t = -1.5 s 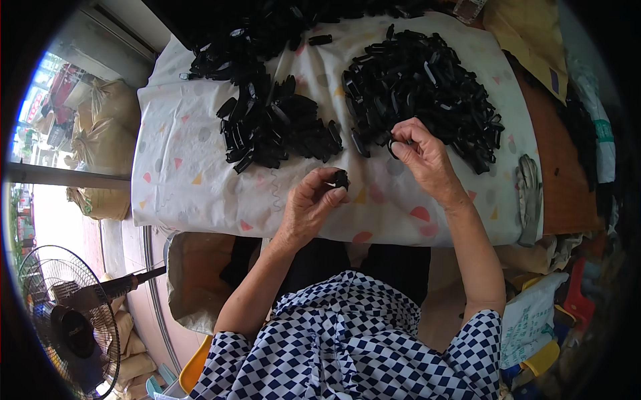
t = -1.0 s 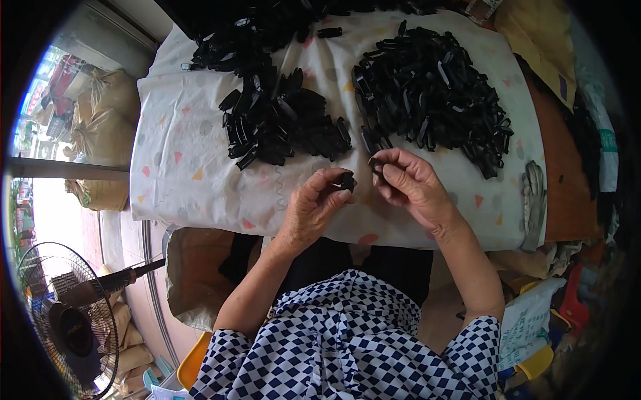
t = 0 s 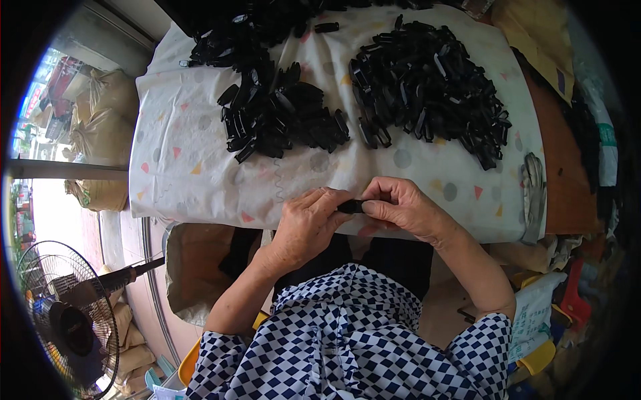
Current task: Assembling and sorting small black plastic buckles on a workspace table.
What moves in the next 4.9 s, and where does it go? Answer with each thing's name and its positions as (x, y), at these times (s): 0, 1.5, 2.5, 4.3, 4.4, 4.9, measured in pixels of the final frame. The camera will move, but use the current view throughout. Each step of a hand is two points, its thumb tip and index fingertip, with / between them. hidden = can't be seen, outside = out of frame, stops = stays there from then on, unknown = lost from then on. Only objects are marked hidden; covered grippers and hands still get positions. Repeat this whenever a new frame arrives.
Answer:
black plastic buckle body: (342, 124) (339, 126) (356, 167) (342, 190) (321, 179) hidden
black plastic buckle frame: (367, 133) (366, 131) (402, 166) (352, 192) (331, 193) hidden
left hand: (345, 215)/(348, 197) (311, 147)/(325, 136) (359, 180)/(359, 158) (358, 200)/(364, 187) (335, 169)/(338, 163) (319, 145)/(324, 141)
right hand: (363, 206)/(363, 207) (384, 136)/(374, 113) (410, 167)/(408, 155) (369, 198)/(341, 206) (358, 190)/(358, 181) (376, 138)/(372, 124)

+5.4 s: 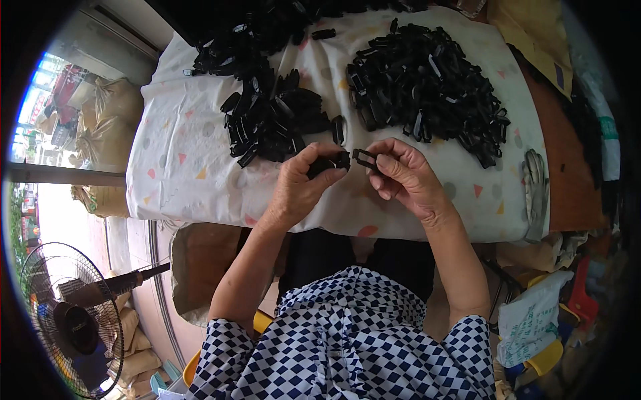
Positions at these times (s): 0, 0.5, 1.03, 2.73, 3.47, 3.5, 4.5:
black plastic buckle body: (330, 163) (324, 178) (345, 198) hidden hidden hidden hidden
black plastic buckle frame: (366, 159) (352, 178) (357, 199) hidden hidden hidden hidden
black plastic buckle frame: (339, 130) (339, 130) (339, 130) (339, 130) (343, 136) (344, 136) (388, 143)
black plastic buckle frame: hidden hidden hidden hidden (433, 150) (433, 151) (408, 158)
left hand: (341, 173)/(338, 154) (330, 187)/(328, 167) (345, 208)/(345, 192) (241, 241)/(238, 234) (328, 138)/(341, 130) (330, 138)/(342, 129) (382, 124)/(386, 131)
right hand: (380, 157)/(371, 152) (359, 173)/(353, 172) (357, 198)/(362, 203) (437, 128)/(444, 117) (449, 125)/(453, 130) (449, 126)/(452, 131) (428, 119)/(433, 125)

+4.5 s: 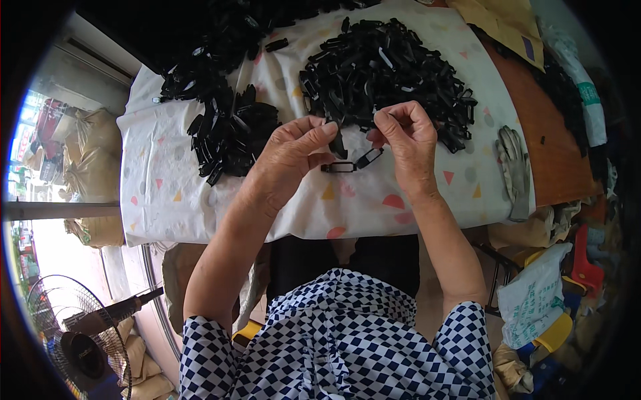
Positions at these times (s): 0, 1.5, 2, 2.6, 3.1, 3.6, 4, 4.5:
black plastic buckle frame: (338, 143) (372, 160) (362, 175) (337, 194) (334, 210) (334, 219) (308, 213) hidden
black plastic buckle body: hidden hidden (306, 178) (324, 197) (325, 212) (325, 211) (298, 205) hidden
black plastic buckle frame: (338, 167) (338, 167) (338, 167) (338, 167) (338, 167) (338, 167) (338, 167) (341, 148)
left hand: (330, 125)/(336, 131) (255, 172)/(267, 159) (315, 185)/(308, 176) (321, 209)/(325, 188) (324, 222)/(323, 203) (327, 222)/(331, 209) (292, 197)/(303, 192) (270, 152)/(278, 139)
right hand: (378, 112)/(386, 118) (379, 160)/(372, 145) (363, 179)/(358, 160) (343, 191)/(337, 185) (336, 208)/(340, 206) (342, 208)/(309, 221) (313, 222)/(311, 213) (343, 156)/(346, 140)

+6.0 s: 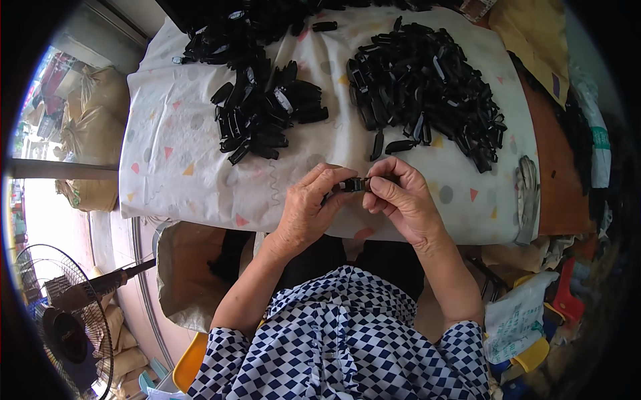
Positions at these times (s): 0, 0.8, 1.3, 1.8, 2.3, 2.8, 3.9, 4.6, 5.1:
black plastic buckle frame: (368, 184) (364, 192) (372, 212) (368, 234) (352, 240) (233, 263) hidden hidden hidden
black plastic buckle frame: (400, 146) (400, 146) (400, 146) (400, 146) (400, 146) (400, 146) (397, 171) (363, 189) (368, 197)
black plastic buckle body: (347, 186) (354, 194) (358, 209) (357, 226) (340, 242) (227, 268) hidden hidden hidden
black plastic buckle body: hidden hidden hidden hidden hidden hidden (331, 189) (339, 186) (345, 194)
left hand: (348, 195)/(351, 175) (351, 205)/(352, 187) (362, 225)/(362, 204) (359, 239)/(363, 219) (363, 252)/(361, 222) (242, 262)/(242, 253) (326, 206)/(348, 184) (353, 195)/(353, 183) (339, 210)/(347, 180)
right hand: (377, 178)/(375, 172) (368, 190)/(374, 190) (376, 199)/(370, 207) (377, 230)/(342, 217) (345, 248)/(338, 225) (337, 238)/(339, 214) (400, 178)/(398, 166) (372, 194)/(361, 184) (373, 199)/(366, 193)

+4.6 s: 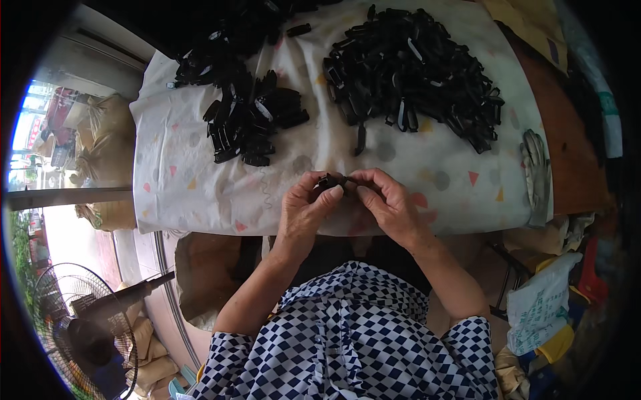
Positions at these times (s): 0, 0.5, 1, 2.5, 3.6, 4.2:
black plastic buckle frame: (352, 185) (356, 192) (356, 200) (315, 211) hidden hidden
black plastic buckle frame: (360, 139) (360, 139) (360, 139) (360, 139) (328, 177) (314, 198)
black plastic buckle body: (327, 184) (337, 192) (343, 203) (308, 214) hidden hidden
black plastic buckle body: (256, 160) (256, 160) (256, 160) (256, 160) (296, 185) (301, 200)
left hand: (340, 192)/(341, 180) (333, 208)/(338, 178) (339, 213)/(343, 194) (316, 215)/(332, 206) (307, 195)/(302, 176) (310, 209)/(307, 191)
right hand: (361, 189)/(350, 180) (361, 194)/(355, 189) (363, 197)/(357, 192) (330, 211)/(313, 234) (336, 186)/(335, 166) (323, 196)/(327, 196)

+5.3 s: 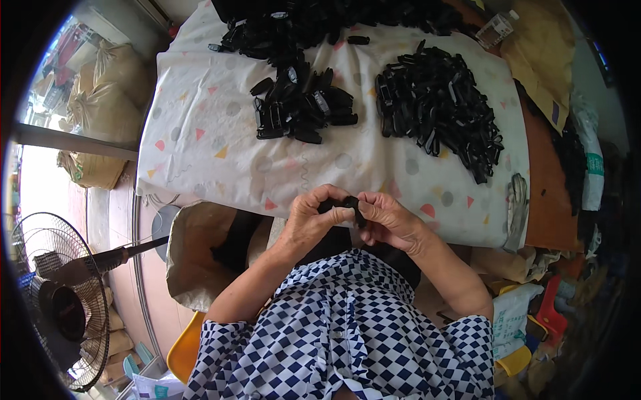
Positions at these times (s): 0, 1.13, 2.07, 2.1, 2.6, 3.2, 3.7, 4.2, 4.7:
black plastic buckle frame: (358, 213) (360, 233) (475, 206) (484, 206) (492, 207) (491, 207) (378, 244) hidden hidden
black plastic buckle body: (339, 204) (350, 232) (474, 203) (483, 204) (491, 206) (490, 205) (373, 242) hidden hidden
left hand: (353, 213)/(351, 204) (366, 243)/(364, 222) (361, 211)/(364, 205) (362, 211)/(365, 205) (360, 217)/(363, 212) (367, 215)/(369, 210) (377, 250)/(381, 229) (218, 239)/(213, 227) (306, 162)/(309, 147)
right hand: (363, 203)/(354, 210) (347, 240)/(344, 220) (474, 214)/(479, 206) (482, 215)/(486, 208) (494, 220)/(497, 214) (488, 218)/(497, 201) (367, 245)/(388, 205) (442, 201)/(464, 182) (456, 152)/(467, 141)

